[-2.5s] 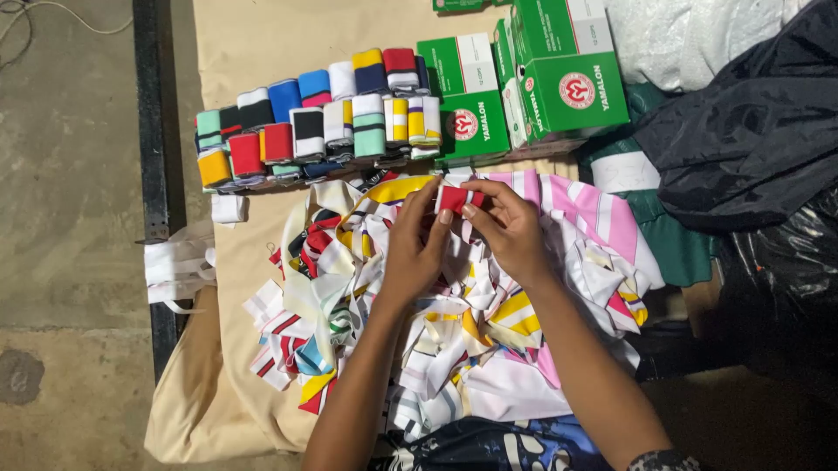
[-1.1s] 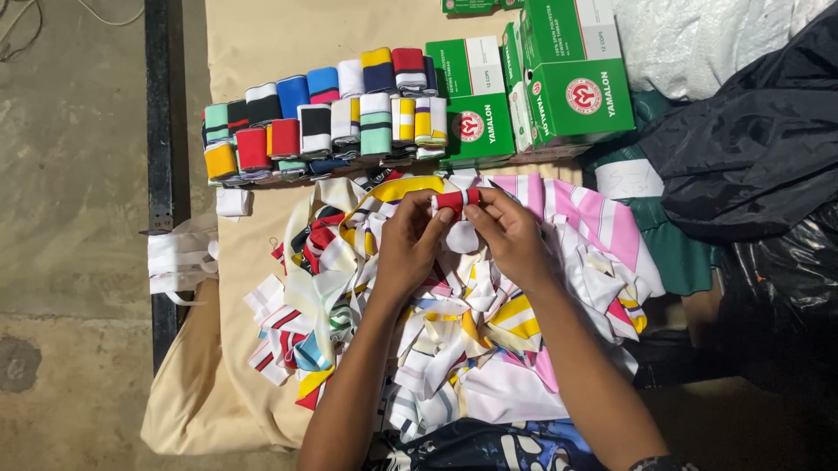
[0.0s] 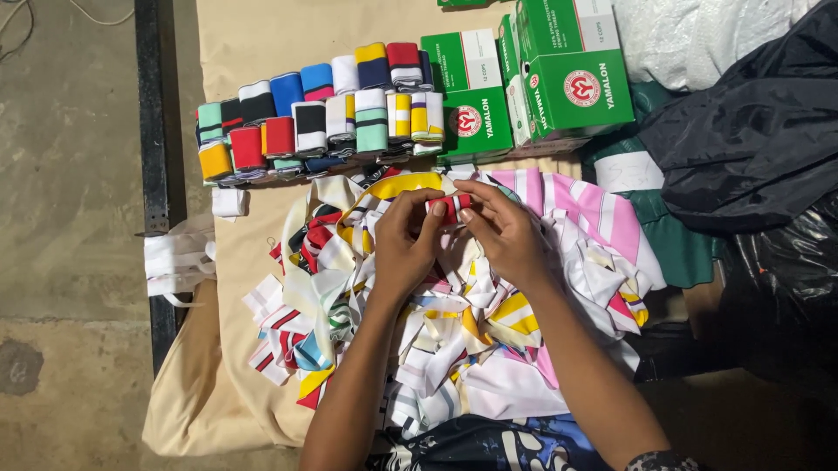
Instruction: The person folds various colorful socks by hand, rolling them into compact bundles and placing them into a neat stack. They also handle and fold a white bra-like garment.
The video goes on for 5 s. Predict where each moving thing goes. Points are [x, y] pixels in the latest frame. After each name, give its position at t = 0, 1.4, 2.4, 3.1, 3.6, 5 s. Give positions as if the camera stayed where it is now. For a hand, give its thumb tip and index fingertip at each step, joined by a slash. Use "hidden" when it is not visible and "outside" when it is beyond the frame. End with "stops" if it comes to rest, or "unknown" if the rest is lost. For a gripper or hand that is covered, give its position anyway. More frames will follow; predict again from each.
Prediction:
red and white striped fabric band: [449, 207] [365, 210] [264, 208] stops
left hand: [442, 203]/[442, 192] [359, 217]/[337, 208] [261, 201]/[243, 215] [279, 206]/[257, 213] [285, 209]/[259, 209] [371, 215]/[358, 218]
right hand: [465, 212]/[457, 182] [461, 217]/[457, 190] [451, 226]/[440, 210] [451, 226]/[439, 215] [450, 227]/[439, 216] [436, 243]/[432, 237]

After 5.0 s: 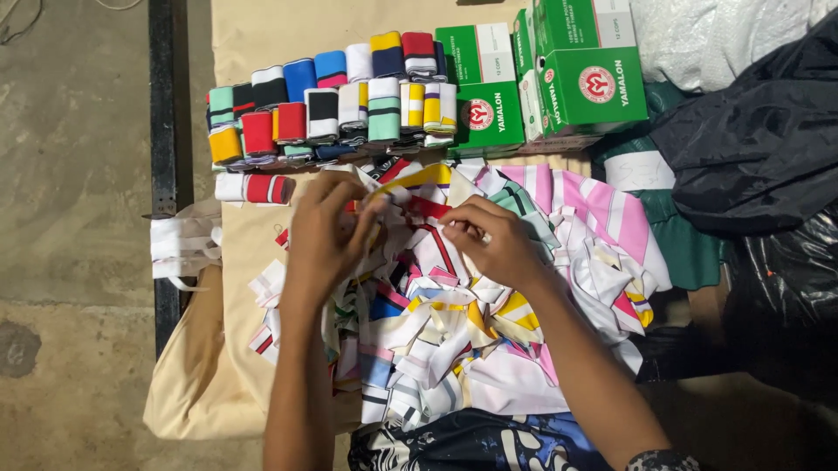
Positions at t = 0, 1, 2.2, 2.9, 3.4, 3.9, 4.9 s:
yellow, purple and white fabric band: [412, 181] [497, 245] [470, 199] [469, 210] [469, 207] [472, 208] [472, 216]
left hand: [383, 200]/[369, 203] [480, 245]/[471, 263] [454, 202]/[463, 192] [461, 204]/[463, 195] [456, 204]/[458, 193] [461, 212]/[458, 199] [456, 215]/[457, 201]
right hand: [446, 232]/[442, 226] [498, 202]/[489, 186] [484, 202]/[474, 200] [475, 203]/[471, 193] [478, 203]/[471, 197] [481, 206]/[471, 194] [495, 207]/[474, 207]

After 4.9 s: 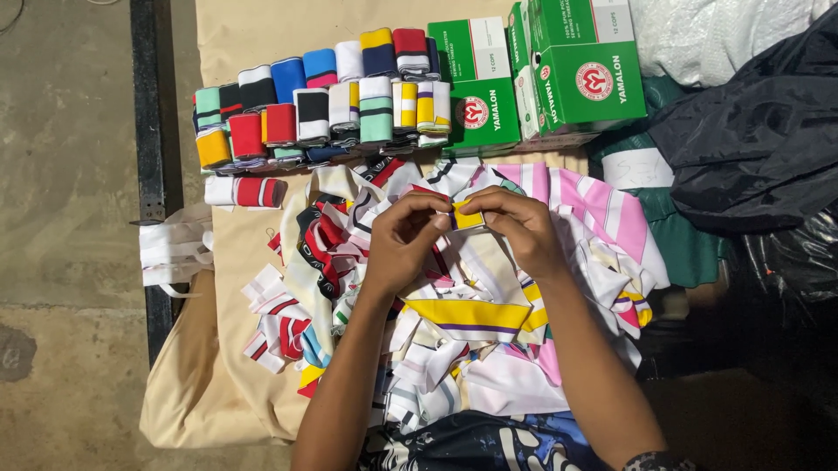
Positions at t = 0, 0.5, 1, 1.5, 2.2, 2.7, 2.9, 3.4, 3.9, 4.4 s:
right hand: [487, 211]/[466, 211] [475, 204]/[464, 201] [474, 206]/[465, 197] [487, 207]/[474, 202] [467, 215]/[463, 187] [468, 212]/[460, 203] [472, 210]/[461, 202] [468, 212]/[457, 209] [470, 212]/[461, 216] [470, 208]/[457, 195]

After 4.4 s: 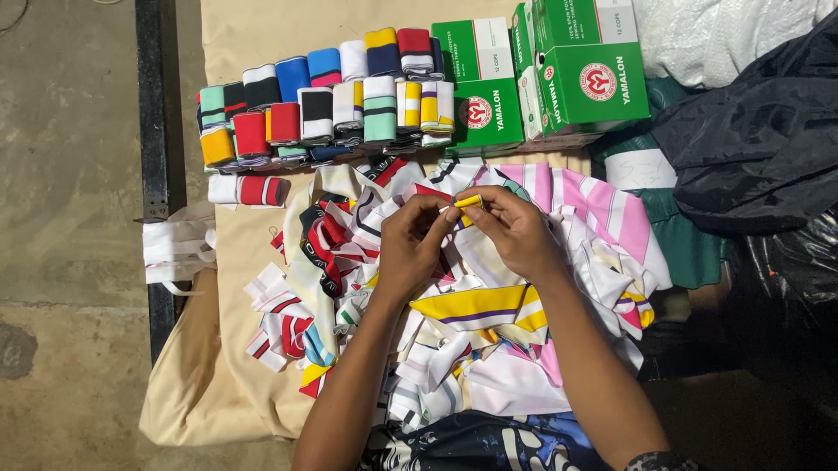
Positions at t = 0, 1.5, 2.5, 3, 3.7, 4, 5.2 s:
left hand: [454, 211]/[452, 207] [453, 217]/[440, 187] [450, 215]/[436, 187] [443, 215]/[438, 191] [455, 212]/[458, 202] [465, 221]/[466, 212] [449, 214]/[447, 196]
right hand: [472, 208]/[459, 195] [474, 206]/[464, 193] [479, 210]/[482, 179] [484, 207]/[482, 183] [477, 207]/[470, 194] [480, 201]/[476, 189] [478, 205]/[469, 194]

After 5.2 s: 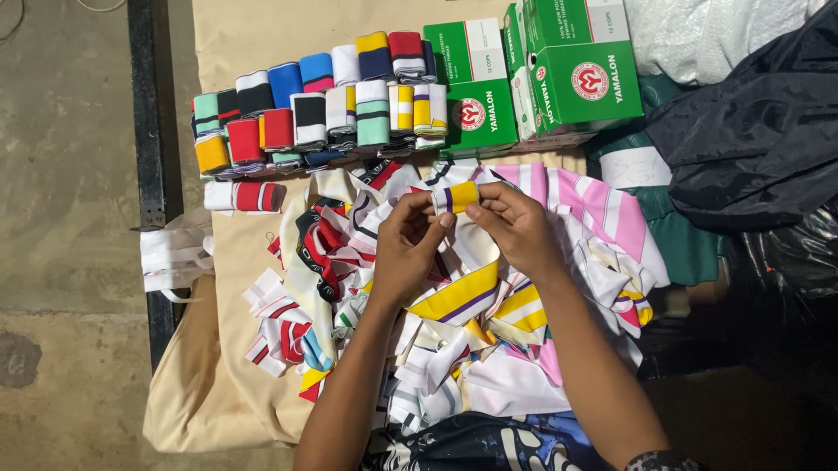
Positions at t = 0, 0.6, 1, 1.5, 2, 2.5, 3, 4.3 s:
yellow, purple and white fabric band: [456, 201] [466, 219] [498, 200] [556, 175] [534, 223] [519, 186] [518, 227] [460, 209]
left hand: [445, 217]/[442, 199] [446, 217]/[449, 206] [479, 266]/[489, 238] [455, 270]/[441, 257] [569, 397]/[575, 375] [463, 312]/[452, 290] [494, 328]/[516, 327] [440, 215]/[447, 206]
right hand: [473, 207]/[465, 197] [483, 209]/[471, 193] [517, 184]/[518, 181] [657, 128]/[675, 98] [564, 167]/[556, 149] [550, 175]/[539, 163] [552, 174]/[539, 161] [468, 214]/[473, 171]

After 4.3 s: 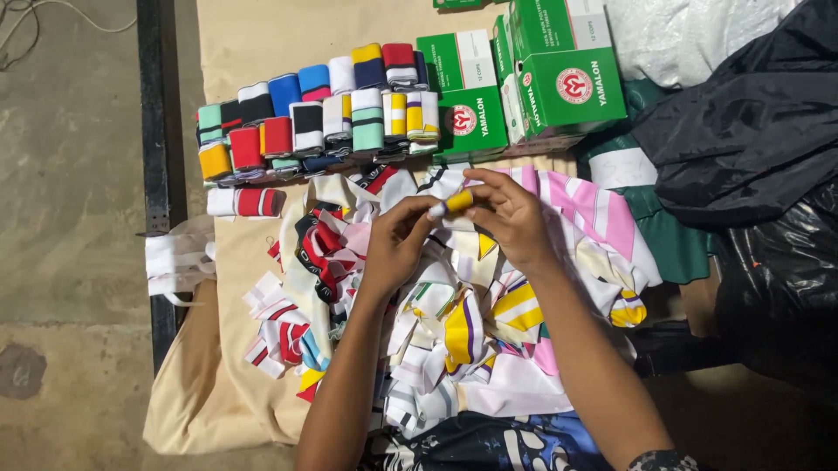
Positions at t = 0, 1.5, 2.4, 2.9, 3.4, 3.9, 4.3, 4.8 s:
left hand: [435, 213]/[441, 204] [424, 210]/[436, 201] [437, 213]/[442, 199] [438, 224]/[437, 206] [434, 216]/[430, 188] [434, 215]/[432, 211] [442, 224]/[436, 210] [438, 213]/[441, 203]
right hand: [463, 213]/[467, 171] [467, 214]/[456, 204] [453, 219]/[448, 210] [456, 216]/[450, 199] [473, 210]/[454, 195] [450, 220]/[441, 215] [460, 216]/[449, 205] [458, 216]/[449, 199]

